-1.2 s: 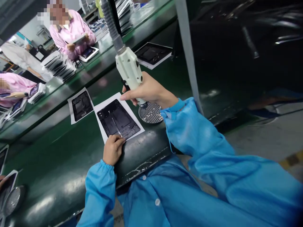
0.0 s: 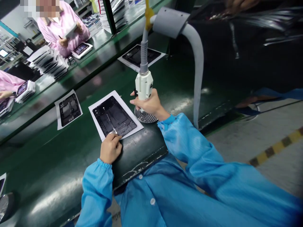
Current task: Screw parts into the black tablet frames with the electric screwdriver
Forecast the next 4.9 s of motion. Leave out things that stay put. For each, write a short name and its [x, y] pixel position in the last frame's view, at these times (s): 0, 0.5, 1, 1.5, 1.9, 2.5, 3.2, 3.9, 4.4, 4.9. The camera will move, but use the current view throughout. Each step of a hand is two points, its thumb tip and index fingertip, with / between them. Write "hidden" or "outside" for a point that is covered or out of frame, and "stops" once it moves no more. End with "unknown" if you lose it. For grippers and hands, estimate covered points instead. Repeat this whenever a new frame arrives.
white electric screwdriver: [144, 87] [143, 87] [142, 86] [171, 55] [138, 87] [129, 98] [126, 105] [123, 115] [144, 85] [144, 87]
left hand: [117, 141]/[122, 137] [117, 141]/[122, 137] [116, 141]/[121, 137] [115, 133]/[114, 132] [119, 132]/[119, 134] [125, 133]/[124, 134] [127, 133]/[123, 136] [122, 134]/[122, 136] [124, 133]/[120, 137] [120, 133]/[117, 136]
right hand: [129, 101]/[133, 97] [129, 102]/[133, 98] [128, 101]/[132, 96] [142, 81]/[148, 77] [118, 109]/[123, 102] [113, 119]/[117, 111] [110, 126]/[114, 118] [109, 134]/[112, 125] [121, 109]/[127, 104] [127, 104]/[131, 100]

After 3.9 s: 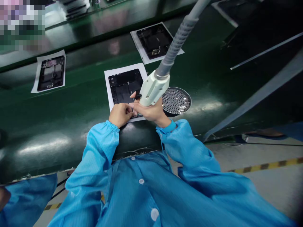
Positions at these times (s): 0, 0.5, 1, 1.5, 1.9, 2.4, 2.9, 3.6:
white electric screwdriver: [154, 89] [219, 52] [200, 60] [191, 63] [190, 63] [152, 83] [151, 90] [184, 70]
left hand: [131, 113]/[130, 114] [134, 112]/[128, 115] [130, 111]/[126, 113] [131, 110]/[126, 112] [129, 110]/[126, 112] [128, 112]/[128, 114] [128, 113]/[132, 115] [116, 109]/[110, 115]
right hand: [127, 105]/[132, 98] [161, 79]/[166, 75] [163, 77]/[170, 74] [161, 79]/[166, 75] [161, 78]/[166, 73] [124, 101]/[127, 94] [123, 109]/[126, 103] [145, 89]/[149, 82]

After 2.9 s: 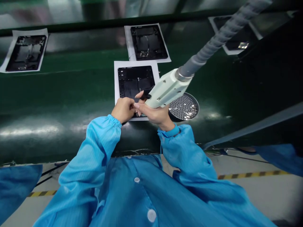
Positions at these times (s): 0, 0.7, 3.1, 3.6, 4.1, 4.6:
white electric screwdriver: [168, 88] [210, 72] [157, 66] [220, 54] [234, 66] [223, 67]
black tablet frame on white sheet: [136, 90] [138, 92] hidden outside stops
black tablet frame on white sheet: [148, 42] [148, 42] hidden [146, 82] [148, 85] [151, 82]
left hand: [132, 110]/[136, 113] [120, 104]/[112, 109] [125, 80]/[126, 79] [132, 111]/[132, 113] [131, 104]/[126, 98] [132, 103]/[128, 102]
right hand: [132, 104]/[136, 98] [161, 87]/[167, 80] [143, 83]/[150, 82] [188, 69]/[188, 68] [193, 75]/[198, 72] [188, 78]/[191, 74]

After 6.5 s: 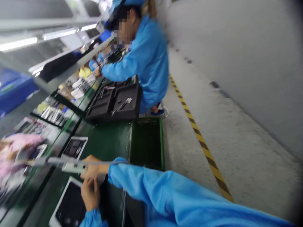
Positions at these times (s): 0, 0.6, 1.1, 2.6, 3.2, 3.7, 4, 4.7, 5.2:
white electric screwdriver: [74, 168] [87, 157] [86, 161] [86, 161] [84, 162] [86, 161] [81, 167] [77, 195] [83, 205]
left hand: [96, 179]/[97, 181] [106, 177]/[105, 181] [87, 222]/[86, 221] [82, 221]/[85, 219] [93, 222]/outside [96, 222]/[96, 224] [99, 216]/[100, 218] [100, 226]/[103, 220] outside/[102, 218]
right hand: [84, 176]/[86, 172] [85, 174]/[85, 170] [83, 177]/[83, 173] [83, 181]/[85, 175] [80, 185]/[84, 179] [85, 181]/[84, 177] [77, 191]/[79, 184] [72, 225]/[72, 216] outside

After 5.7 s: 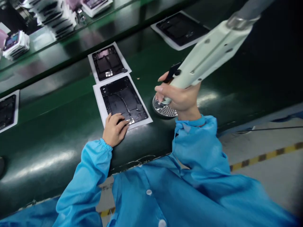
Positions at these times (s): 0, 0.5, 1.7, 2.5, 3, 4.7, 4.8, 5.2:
white electric screwdriver: [208, 55] [191, 66] [192, 67] [139, 96] [165, 80] [113, 103] [115, 100] [126, 99]
black tablet frame on white sheet: [108, 62] [108, 62] [108, 62] [108, 62] [108, 62] hidden [77, 59] [80, 81]
right hand: [151, 87]/[158, 83] [153, 85]/[158, 79] [152, 85]/[158, 80] [117, 114]/[119, 107] [129, 101]/[133, 94] [114, 116]/[123, 113] [115, 114]/[125, 111] [123, 108]/[126, 107]

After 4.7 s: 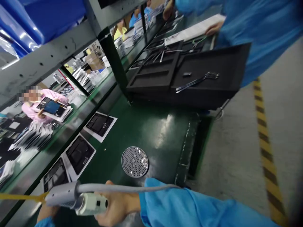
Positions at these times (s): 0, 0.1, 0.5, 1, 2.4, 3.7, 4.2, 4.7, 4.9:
white electric screwdriver: [92, 204] [93, 200] [99, 195] [110, 178] [126, 147] [122, 149] [126, 148] [126, 154] [118, 164]
black tablet frame on white sheet: hidden [55, 175] [61, 196] [84, 226] [113, 191] [104, 199] stops
right hand: [100, 220]/[106, 210] [99, 218]/[106, 205] [100, 211]/[103, 205] [102, 201]/[101, 193] [118, 166]/[117, 160] [117, 168]/[117, 162] [119, 170]/[119, 165] [116, 178]/[118, 172] [106, 196]/[108, 185]

